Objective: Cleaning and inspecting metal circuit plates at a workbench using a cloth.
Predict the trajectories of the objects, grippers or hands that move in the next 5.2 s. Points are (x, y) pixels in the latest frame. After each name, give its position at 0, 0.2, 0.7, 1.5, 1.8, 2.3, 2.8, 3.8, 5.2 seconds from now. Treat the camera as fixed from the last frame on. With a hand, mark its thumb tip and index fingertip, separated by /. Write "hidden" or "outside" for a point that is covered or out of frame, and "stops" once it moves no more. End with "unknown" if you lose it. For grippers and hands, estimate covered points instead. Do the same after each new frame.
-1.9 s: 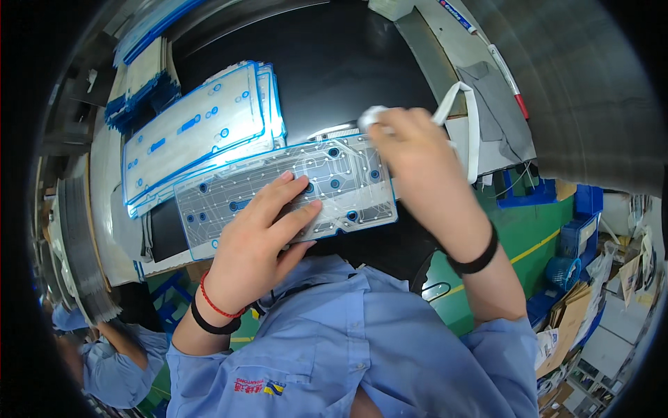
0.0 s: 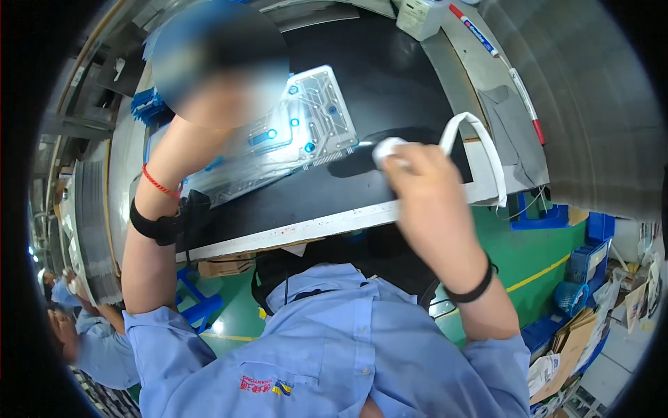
transparent circuit sheet with blue edge: (269, 139) (289, 151) (292, 152) (294, 153) (291, 153) (298, 152) (300, 154) (284, 160) outside
white cleaning cloth: (389, 153) (446, 143) (362, 164) (329, 164) (334, 152) (424, 149) (415, 145) (401, 153) (438, 136)
left hand: (250, 105)/(246, 99) (272, 116)/(268, 109) (279, 117)/(276, 106) (282, 119)/(278, 108) (281, 118)/(278, 107) (279, 120)/(275, 110) (274, 126)/(269, 115) (211, 133)/(207, 108) (155, 32)/(162, 35)
right hand: (399, 178)/(394, 167) (457, 172)/(442, 146) (364, 189)/(358, 171) (356, 192)/(338, 176) (362, 183)/(344, 166) (425, 182)/(421, 155) (425, 166)/(418, 144) (413, 183)/(394, 156) (451, 162)/(435, 136)

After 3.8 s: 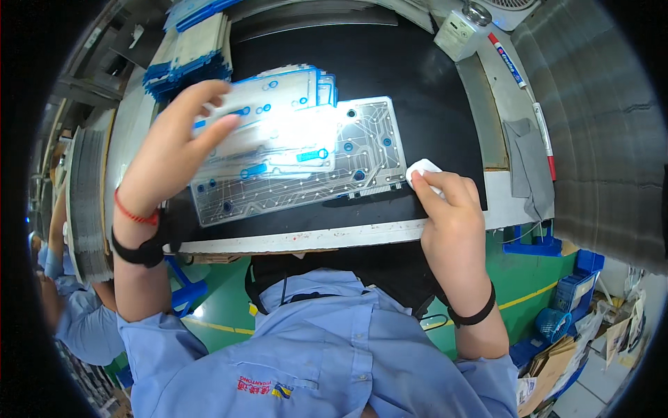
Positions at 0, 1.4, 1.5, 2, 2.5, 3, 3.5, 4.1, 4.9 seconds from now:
transparent circuit sheet with blue edge: (301, 162) outside outside outside outside outside hidden hidden hidden
transparent circuit sheet with blue edge: (250, 115) (250, 115) (250, 115) (250, 115) (237, 121) (298, 207) (325, 231) stops
white cleaning cloth: (422, 172) (458, 160) (458, 160) (460, 161) (461, 161) (458, 160) (456, 169) (442, 190) (486, 174)
left hand: (226, 123)/(226, 95) (179, 4)/(186, 8) (174, 4)/(183, 3) (227, 176)/(231, 132) (210, 140)/(209, 133) (268, 241)/(296, 223) (331, 283)/(357, 245) (324, 287)/(355, 247) (321, 284)/(352, 244)
right hand: (429, 203)/(415, 174) (466, 186)/(455, 159) (466, 187)/(455, 159) (469, 190)/(458, 160) (469, 188)/(458, 160) (468, 189)/(457, 161) (464, 197)/(452, 170) (423, 229)/(425, 203) (490, 199)/(481, 172)

